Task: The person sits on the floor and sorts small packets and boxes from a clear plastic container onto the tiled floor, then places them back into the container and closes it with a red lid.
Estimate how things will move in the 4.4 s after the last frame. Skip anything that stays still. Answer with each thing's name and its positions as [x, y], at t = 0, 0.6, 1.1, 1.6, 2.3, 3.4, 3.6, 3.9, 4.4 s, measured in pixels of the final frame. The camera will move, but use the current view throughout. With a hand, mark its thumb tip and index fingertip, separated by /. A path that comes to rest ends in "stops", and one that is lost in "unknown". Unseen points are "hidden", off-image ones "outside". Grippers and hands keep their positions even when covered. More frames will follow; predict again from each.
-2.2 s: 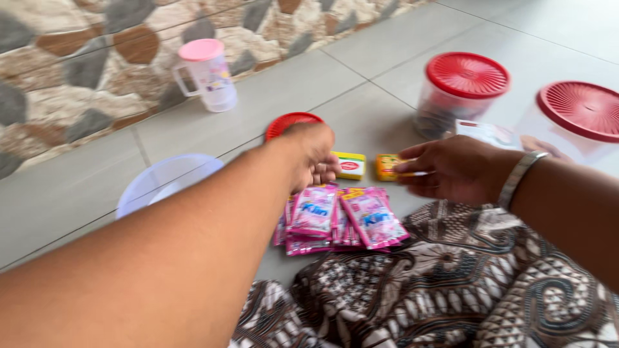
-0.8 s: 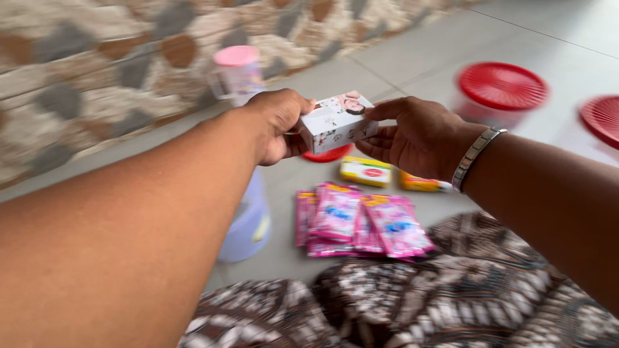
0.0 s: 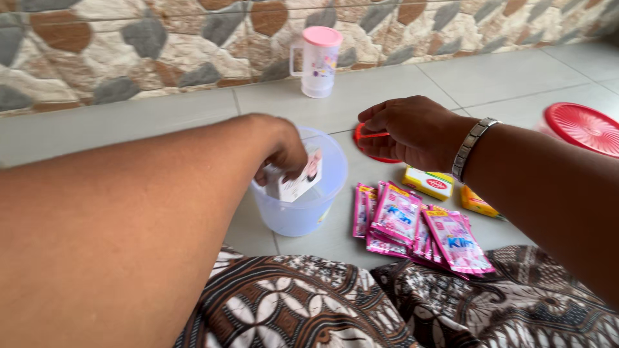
white soap box with face picture and green corner: [615, 192] [615, 192] [615, 192] [606, 190] [495, 122] [316, 158] [309, 170] [290, 169] [290, 169]
left hand: [284, 181]/[276, 166] [302, 169]/[295, 179] [523, 133]/[521, 146] [585, 166]/[578, 176] [481, 112]/[470, 120] [301, 162]/[291, 159] [295, 174]/[284, 174] [309, 149]/[298, 152] [493, 139]/[489, 153]
right hand: [366, 123]/[360, 122] [419, 129]/[410, 132] [582, 183]/[566, 183] outside/[602, 201] [511, 125]/[497, 119] [424, 135]/[414, 137] [425, 135]/[415, 137] [433, 148]/[424, 152] [560, 182]/[548, 181]

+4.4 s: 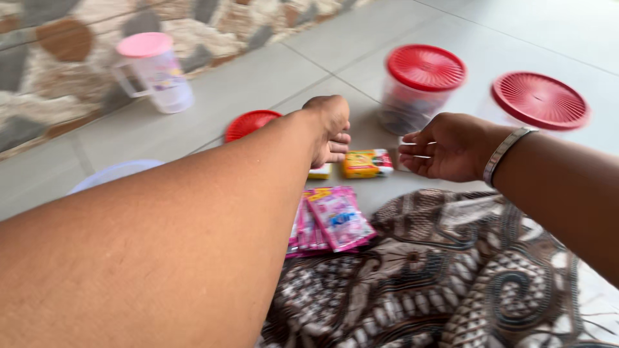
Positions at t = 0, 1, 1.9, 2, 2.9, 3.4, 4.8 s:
white soap box with pink rose: hidden [413, 127] [130, 154] [126, 166] [70, 212] [63, 215] hidden
left hand: [343, 115]/[348, 128] [390, 117]/[390, 121] [105, 165]/[103, 146] [94, 181]/[100, 165] [65, 176]/[62, 179] [65, 176]/[66, 180] [220, 136]/[229, 136]
right hand: [413, 139]/[406, 140] [437, 125]/[430, 122] [137, 158]/[131, 112] [135, 170]/[117, 129] [95, 191]/[46, 200] [91, 200]/[56, 197] [297, 111]/[291, 116]

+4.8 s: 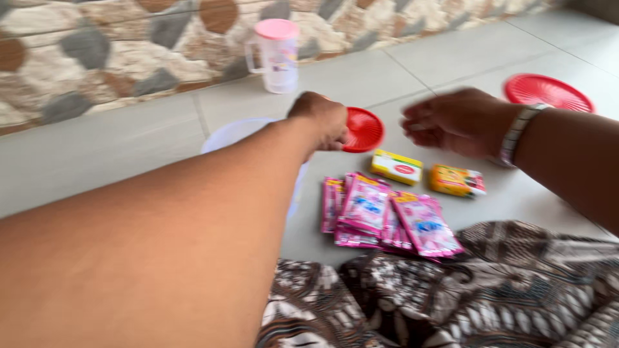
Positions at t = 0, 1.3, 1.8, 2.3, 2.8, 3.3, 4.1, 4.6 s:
orange soap packet: [457, 181] [371, 100] [287, 162] [282, 165] [283, 168] [282, 164] [287, 181] [279, 182]
left hand: [342, 119]/[347, 121] [336, 83]/[348, 104] [252, 117]/[259, 147] [269, 137]/[284, 155] [268, 130]/[288, 150] [249, 116]/[265, 162] [269, 151]/[261, 166] [298, 175]/[279, 179]
right hand: [418, 110]/[407, 115] [399, 97]/[392, 74] [297, 148]/[276, 152] [291, 171]/[267, 168] [291, 176]/[268, 176] [291, 155]/[265, 154] [299, 164]/[292, 171] [306, 137]/[295, 138]

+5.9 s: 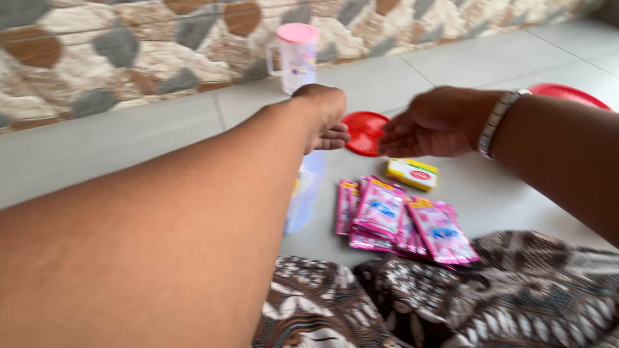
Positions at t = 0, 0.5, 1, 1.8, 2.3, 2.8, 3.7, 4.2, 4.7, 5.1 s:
yellow and white soap bar: [412, 174] [412, 174] [413, 155] [282, 158] [288, 174] [289, 173] [297, 180] stops
pink Klin detergent sachet: [441, 231] [441, 231] [441, 231] [441, 231] [441, 231] [441, 231] [441, 231] [446, 227] [436, 147] [312, 133]
left hand: [333, 106]/[338, 112] [397, 128]/[397, 144] [403, 128]/[401, 133] [276, 167]/[268, 163] [301, 181]/[281, 178] [299, 181]/[283, 179] [376, 199]/[364, 200] [436, 210]/[429, 210] [406, 132]/[409, 138] [253, 105]/[261, 108]
right hand: [394, 121]/[384, 131] [449, 158]/[439, 167] [433, 153]/[428, 159] [302, 130]/[292, 125] [308, 158]/[304, 152] [327, 146]/[299, 160] [427, 198]/[420, 198] [453, 233]/[464, 229] [449, 134]/[436, 139] [335, 116]/[323, 109]

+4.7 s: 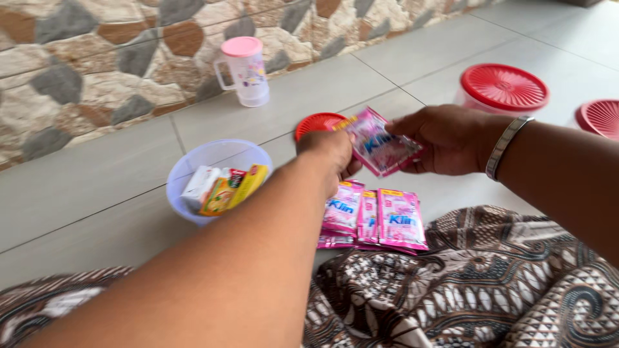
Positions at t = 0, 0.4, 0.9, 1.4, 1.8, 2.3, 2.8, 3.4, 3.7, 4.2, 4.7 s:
pink Klin detergent sachet: [378, 142] [262, 142] [229, 181] [251, 176] stops
pink Klin detergent sachet: [401, 218] [401, 218] [401, 218] [401, 218] [401, 218] [410, 183] [252, 133] [216, 190] [239, 184] stops
pink Klin detergent sachet: hidden hidden hidden hidden hidden [400, 223] [400, 223] [400, 223] [400, 223] [400, 223] [399, 175]
left hand: [353, 131]/[357, 137] [201, 124]/[210, 125] [208, 151]/[214, 155] [256, 115]/[257, 118] [392, 183]/[394, 190] [380, 177]/[385, 183] [174, 101]/[195, 108] [191, 141]/[210, 154] [248, 97]/[263, 115] [397, 189]/[395, 197] [390, 164]/[392, 168]
right hand: [391, 128]/[383, 134] [282, 124]/[273, 119] [245, 174]/[249, 167] [328, 125]/[318, 122] [426, 188]/[428, 195] [418, 174]/[416, 177] [270, 117]/[258, 110] [243, 181]/[232, 186] [315, 122]/[307, 122] [416, 204]/[418, 210] [403, 173]/[404, 174]

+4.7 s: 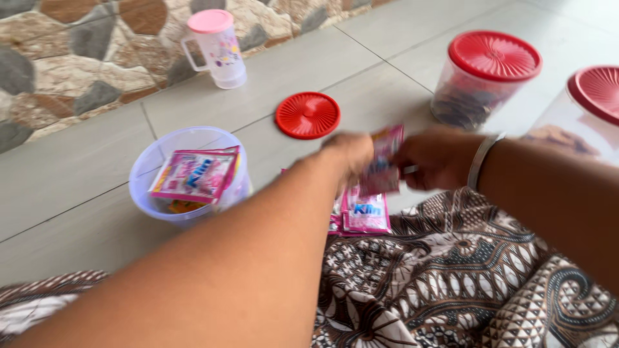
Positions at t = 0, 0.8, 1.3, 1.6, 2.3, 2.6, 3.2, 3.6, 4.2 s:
pink Klin detergent sachet: [381, 160] [179, 173] [179, 173] [179, 173] [179, 173] [179, 173] hidden hidden hidden
pink Klin detergent sachet: [321, 189] [321, 189] [321, 189] [321, 189] [347, 187] [347, 163] [188, 164] [182, 173] [178, 163]
left hand: [372, 149]/[375, 154] [116, 128]/[149, 142] [149, 108]/[177, 122] [253, 92]/[270, 110] [327, 176]/[332, 183] [327, 167]/[332, 173] [116, 116]/[139, 123] [122, 129]/[146, 138] [135, 97]/[154, 108]
right hand: [386, 158]/[387, 159] [217, 162]/[214, 153] [224, 151]/[209, 154] [331, 125]/[330, 130] [362, 188]/[373, 192] [364, 156]/[363, 159] [208, 152]/[212, 144] [191, 185]/[179, 172] [179, 195]/[171, 184]

